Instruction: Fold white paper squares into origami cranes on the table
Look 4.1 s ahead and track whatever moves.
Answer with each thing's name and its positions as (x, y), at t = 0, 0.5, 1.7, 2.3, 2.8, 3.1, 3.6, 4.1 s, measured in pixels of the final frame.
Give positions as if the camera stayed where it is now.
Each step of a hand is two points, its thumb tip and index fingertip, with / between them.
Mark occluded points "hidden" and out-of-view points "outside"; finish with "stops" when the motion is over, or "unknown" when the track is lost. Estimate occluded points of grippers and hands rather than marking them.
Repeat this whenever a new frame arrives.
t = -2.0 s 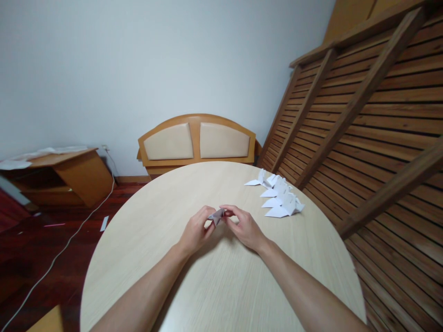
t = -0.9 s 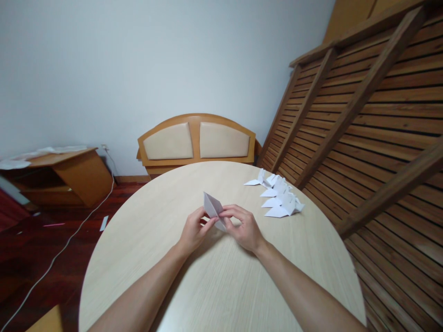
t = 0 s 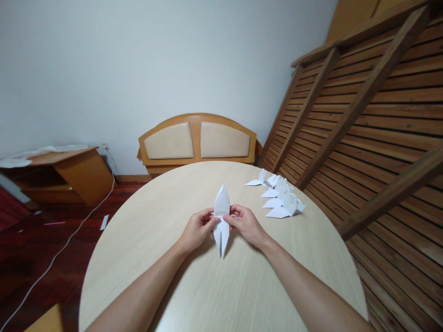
white origami crane: (221, 218) (221, 216) (222, 217) (222, 212) (220, 207) (220, 208) (222, 212) (222, 206)
left hand: (222, 218)/(224, 213) (219, 216)/(215, 206) (215, 219)/(223, 220) (218, 217)/(217, 211) (216, 216)/(221, 206) (214, 216)/(220, 212) stops
right hand: (222, 218)/(222, 214) (224, 217)/(227, 211) (227, 217)/(223, 218) (225, 215)/(224, 208) (225, 215)/(223, 210) (225, 215)/(222, 213) (223, 218)/(223, 219) (228, 209)/(228, 201)

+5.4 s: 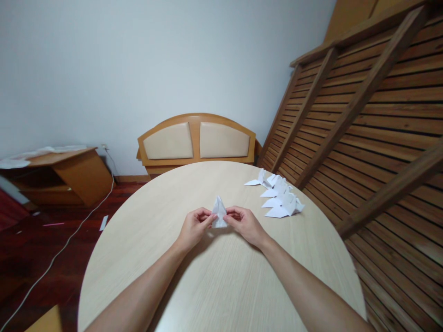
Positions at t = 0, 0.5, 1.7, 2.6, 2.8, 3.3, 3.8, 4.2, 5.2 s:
left hand: (219, 216)/(216, 218) (219, 216)/(213, 211) (218, 217)/(220, 216) (219, 217)/(213, 213) (218, 217)/(214, 212) (218, 217)/(219, 209) (216, 216)/(220, 213) (213, 217)/(219, 214) (216, 215)/(215, 210)
right hand: (222, 217)/(220, 215) (223, 218)/(226, 206) (227, 219)/(221, 215) (223, 217)/(227, 209) (223, 217)/(226, 208) (222, 219)/(221, 209) (224, 216)/(222, 206) (225, 215)/(221, 213) (224, 213)/(223, 214)

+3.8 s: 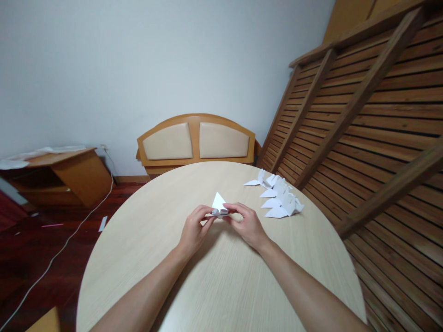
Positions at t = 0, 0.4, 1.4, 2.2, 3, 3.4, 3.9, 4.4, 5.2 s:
white origami crane: (219, 207) (219, 213) (222, 214) (219, 217) (216, 215) stops
left hand: (216, 216)/(219, 213) (213, 218)/(218, 215) (216, 216)/(215, 211) (215, 215)/(214, 215) (212, 212)/(209, 213) (210, 214)/(211, 214) stops
right hand: (224, 216)/(221, 206) (225, 215)/(221, 213) (223, 214)/(223, 214) (234, 203)/(233, 196) (234, 203)/(233, 202) (236, 203)/(232, 201) (234, 204)/(233, 203) (235, 204)/(233, 198) (237, 201)/(235, 196)

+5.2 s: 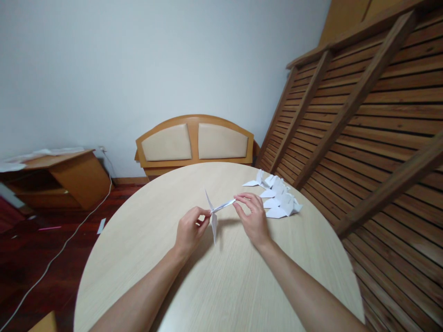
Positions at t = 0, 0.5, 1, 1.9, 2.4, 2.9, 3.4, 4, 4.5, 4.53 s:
white origami crane: (215, 214) (215, 215) (215, 218) (220, 222) stops
left hand: (208, 216)/(211, 217) (208, 215)/(210, 215) (209, 215)/(211, 216) (214, 219)/(215, 221) (213, 221)/(216, 222) (214, 220)/(216, 222) (214, 219)/(215, 221) (216, 221)/(215, 223) stops
right hand: (236, 202)/(233, 197) (234, 205)/(228, 201) (231, 209)/(229, 207) (230, 210)/(228, 205) (226, 212)/(229, 203) (229, 210)/(231, 199) (230, 209)/(233, 197) (223, 217)/(225, 205) (227, 210)/(230, 200) (227, 210)/(231, 200)

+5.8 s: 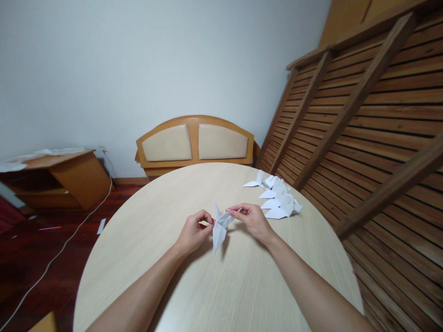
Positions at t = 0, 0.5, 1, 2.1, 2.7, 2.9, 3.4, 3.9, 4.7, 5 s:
right hand: (228, 213)/(227, 210) (227, 214)/(228, 216) (229, 211)/(226, 202) (235, 204)/(236, 206) (235, 205)/(234, 205) (234, 207)/(234, 206) (234, 208)/(231, 204) (232, 209)/(232, 208) stops

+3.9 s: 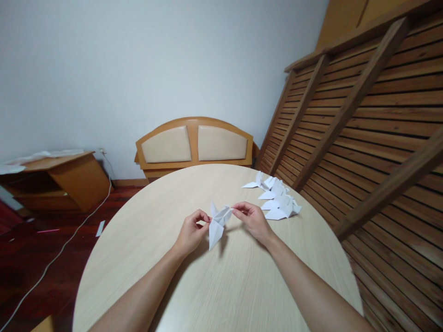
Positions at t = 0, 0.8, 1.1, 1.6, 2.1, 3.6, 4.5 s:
white origami crane: (218, 222) (218, 223) (218, 222) (217, 221) (218, 223) (303, 221) (287, 218)
right hand: (231, 210)/(231, 209) (230, 212)/(231, 212) (232, 210)/(230, 210) (231, 211)/(231, 207) (228, 213)/(228, 212) (309, 209)/(318, 216) (290, 200)/(297, 197)

